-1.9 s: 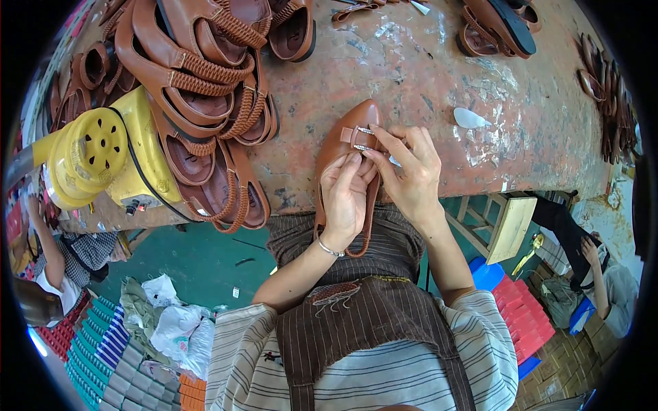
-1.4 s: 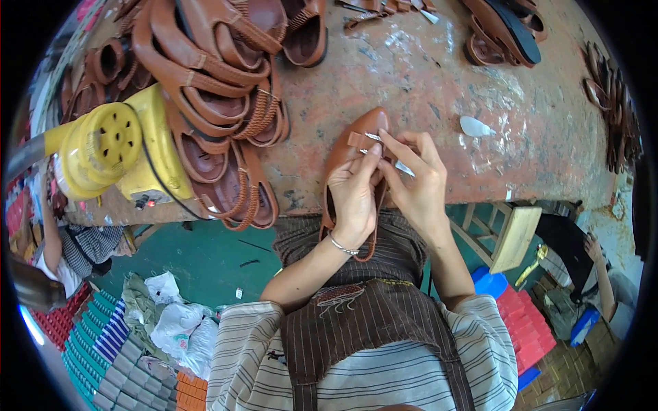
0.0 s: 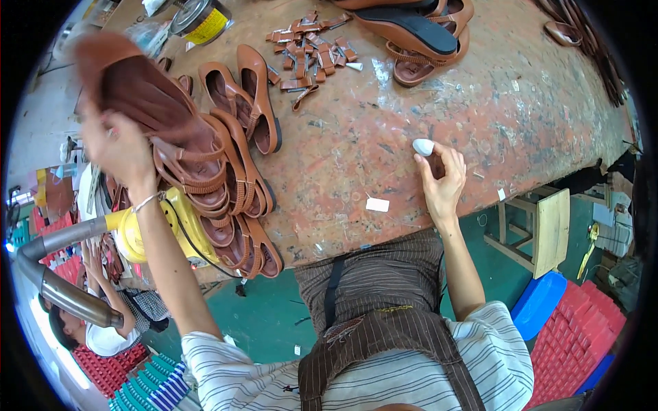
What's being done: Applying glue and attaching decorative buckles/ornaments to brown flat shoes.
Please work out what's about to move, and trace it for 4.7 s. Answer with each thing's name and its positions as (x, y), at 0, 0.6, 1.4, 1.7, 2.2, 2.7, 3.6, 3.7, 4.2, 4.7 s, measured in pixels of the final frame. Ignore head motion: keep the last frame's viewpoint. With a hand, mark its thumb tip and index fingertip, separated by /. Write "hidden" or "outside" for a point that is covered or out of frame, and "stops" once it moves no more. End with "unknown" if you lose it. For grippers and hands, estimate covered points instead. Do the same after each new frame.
small white glue bottle: (424, 147) (391, 199) (361, 211) (361, 210) (364, 211) (437, 138) stops
brown pointed flat shoe: (149, 103) (348, 238) (354, 233) (355, 233) (355, 232) (354, 230) (357, 229) (356, 229) stops
brown strap ornament with silver buckle: hidden hidden hidden hidden hidden hidden (349, 78) (356, 103) (353, 184) (342, 205)
left hand: (108, 112)/(91, 95) (319, 246)/(304, 223) (356, 228)/(351, 217) (356, 230)/(351, 217) (355, 228)/(352, 212) (353, 228)/(345, 226) (351, 227)/(345, 222) (349, 227)/(344, 222) (349, 225)/(347, 216) (346, 222)/(349, 207)
right hand: (420, 158)/(430, 144) (395, 200)/(397, 189) (373, 217)/(374, 205) (373, 216)/(376, 207) (376, 216)/(378, 208) (437, 146)/(439, 134) (351, 83)/(355, 73) (367, 113)/(367, 101) (366, 195)/(361, 174) (357, 213)/(347, 194)

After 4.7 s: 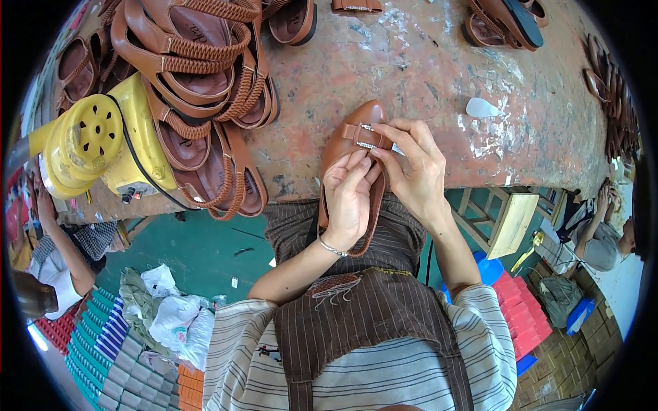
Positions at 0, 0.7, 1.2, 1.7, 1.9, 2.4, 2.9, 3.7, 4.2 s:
small white glue bottle: (481, 109) (481, 109) (481, 109) (481, 106) (475, 113) (410, 155) (400, 147) (395, 144) (447, 128)
brown pointed flat shoe: (353, 167) (89, 32) hidden hidden hidden hidden hidden hidden hidden
brown pointed flat shoe: (195, 12) (195, 12) outside (363, 148) (349, 180) (353, 167) stops
right hand: (381, 152)/(380, 126) (428, 145)/(423, 138) (472, 134)/(501, 129) (469, 107)/(480, 105) (462, 111)/(467, 108) (401, 163)/(408, 145) (399, 155)/(405, 141) (400, 155)/(405, 141) (441, 135)/(444, 129)

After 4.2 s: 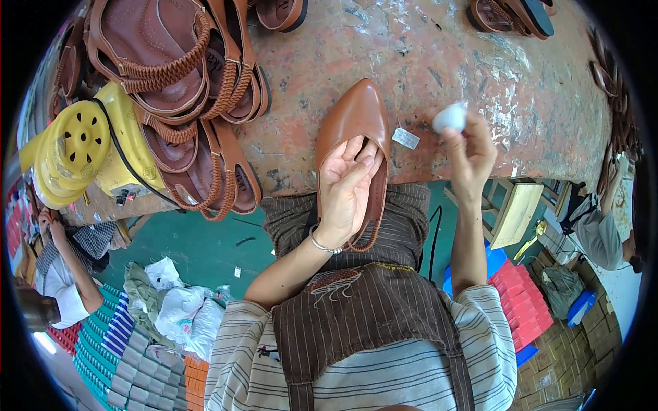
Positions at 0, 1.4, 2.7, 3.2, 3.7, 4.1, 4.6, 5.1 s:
small white glue bottle: (450, 119) (484, 106) (484, 106) (484, 106) (467, 127) (404, 137) (394, 131) (391, 129)
brown pointed flat shoe: (146, 31) (146, 31) (146, 31) hidden (353, 165) (349, 154) stops
left hand: (370, 159)/(363, 140) (359, 146)/(368, 128) unknown
right hand: (444, 125)/(448, 120) (381, 138)/(383, 112) (401, 137)/(401, 128) (461, 122)/(492, 113) (454, 125)/(463, 118) (403, 146)/(409, 126) (396, 141)/(401, 122) (395, 139)/(399, 122)

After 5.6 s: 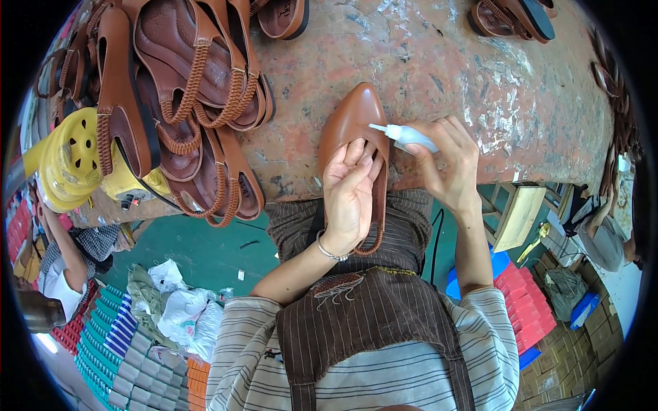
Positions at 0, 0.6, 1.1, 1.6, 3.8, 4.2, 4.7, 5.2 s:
small white glue bottle: (408, 136) (496, 108) (496, 108) (496, 108) (491, 116) (407, 143) (398, 141) (398, 141)
brown pointed flat shoe: (123, 92) (123, 92) (123, 92) (123, 92) (356, 161) stops
brown strap ornament with silver buckle: hidden hidden outside (366, 122) hidden hidden hidden hidden
left hand: (369, 156)/(365, 141) (366, 158)/(361, 148) (365, 152)/(362, 143) (367, 148)/(368, 125) (381, 196)/(359, 154) (376, 167)/(368, 152) (382, 164)/(365, 155) (381, 163)/(368, 153)
right hand: (411, 144)/(415, 129) (496, 130)/(521, 127) outside (385, 136)/(387, 111) (476, 112)/(481, 106) (404, 153)/(411, 132) (403, 151)/(406, 134) (401, 150)/(406, 135)

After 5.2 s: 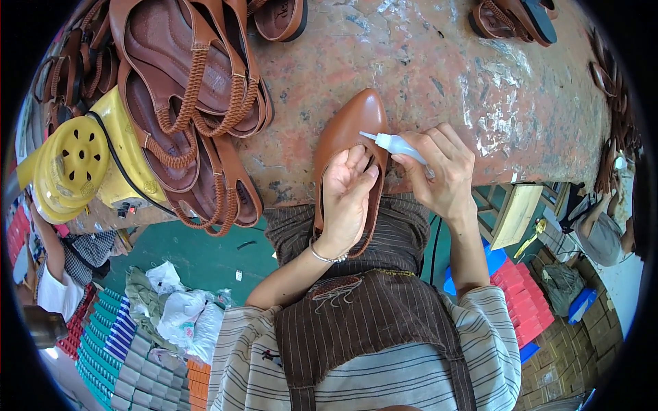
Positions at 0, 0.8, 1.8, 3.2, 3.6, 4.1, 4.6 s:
small white glue bottle: (398, 146) (503, 112) stops
brown pointed flat shoe: (351, 163) (352, 163) (349, 163) (371, 188) (398, 95) hidden hidden
brown pointed flat shoe: (161, 47) (161, 47) (161, 47) (161, 47) (161, 47) (164, 36) (333, 128)
brown strap ornament with silver buckle: hidden hidden (403, 70) (382, 179) (388, 114) hidden hidden
left hand: (380, 167)/(368, 158) (377, 167)/(359, 160) (363, 161)/(354, 157) (372, 181)/(377, 183) (234, 148)/(259, 24) (172, 65)/(133, 35) (258, 177)/(221, 110)
right hand: (400, 154)/(406, 139) (495, 114)/(501, 109) (427, 80)/(415, 75) (433, 138)/(451, 124) (429, 138)/(449, 122) (428, 143)/(437, 129) (470, 123)/(498, 112)

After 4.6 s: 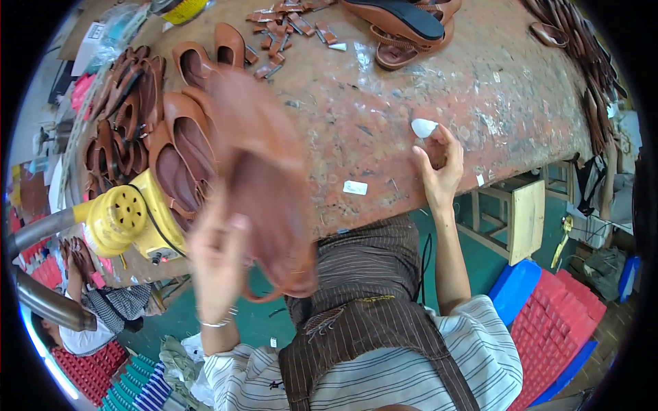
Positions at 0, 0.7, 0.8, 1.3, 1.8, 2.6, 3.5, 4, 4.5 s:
small white glue bottle: (424, 127) (363, 185) (359, 188) (350, 184) (350, 184) (360, 183) (434, 130) stops
brown pointed flat shoe: (262, 180) (325, 212) stops
brown strap ornament with silver buckle: hidden hidden hidden hidden hidden hidden hidden (342, 92) (330, 180)
left hand: (237, 219)/(212, 181) (333, 217)/(326, 192) (340, 216)/(330, 188) (344, 219)/(333, 187) (343, 218)/(333, 187) (342, 219)/(332, 188) (338, 217)/(330, 191) (326, 203)/(324, 195) (327, 194)/(331, 187)
right hand: (417, 149)/(440, 128) (366, 193)/(366, 176) (364, 197)/(364, 180) (355, 194)/(359, 178) (357, 190)/(359, 177) (366, 191)/(369, 179) (358, 93)/(362, 78) (345, 92)/(342, 88) (336, 177)/(334, 172)

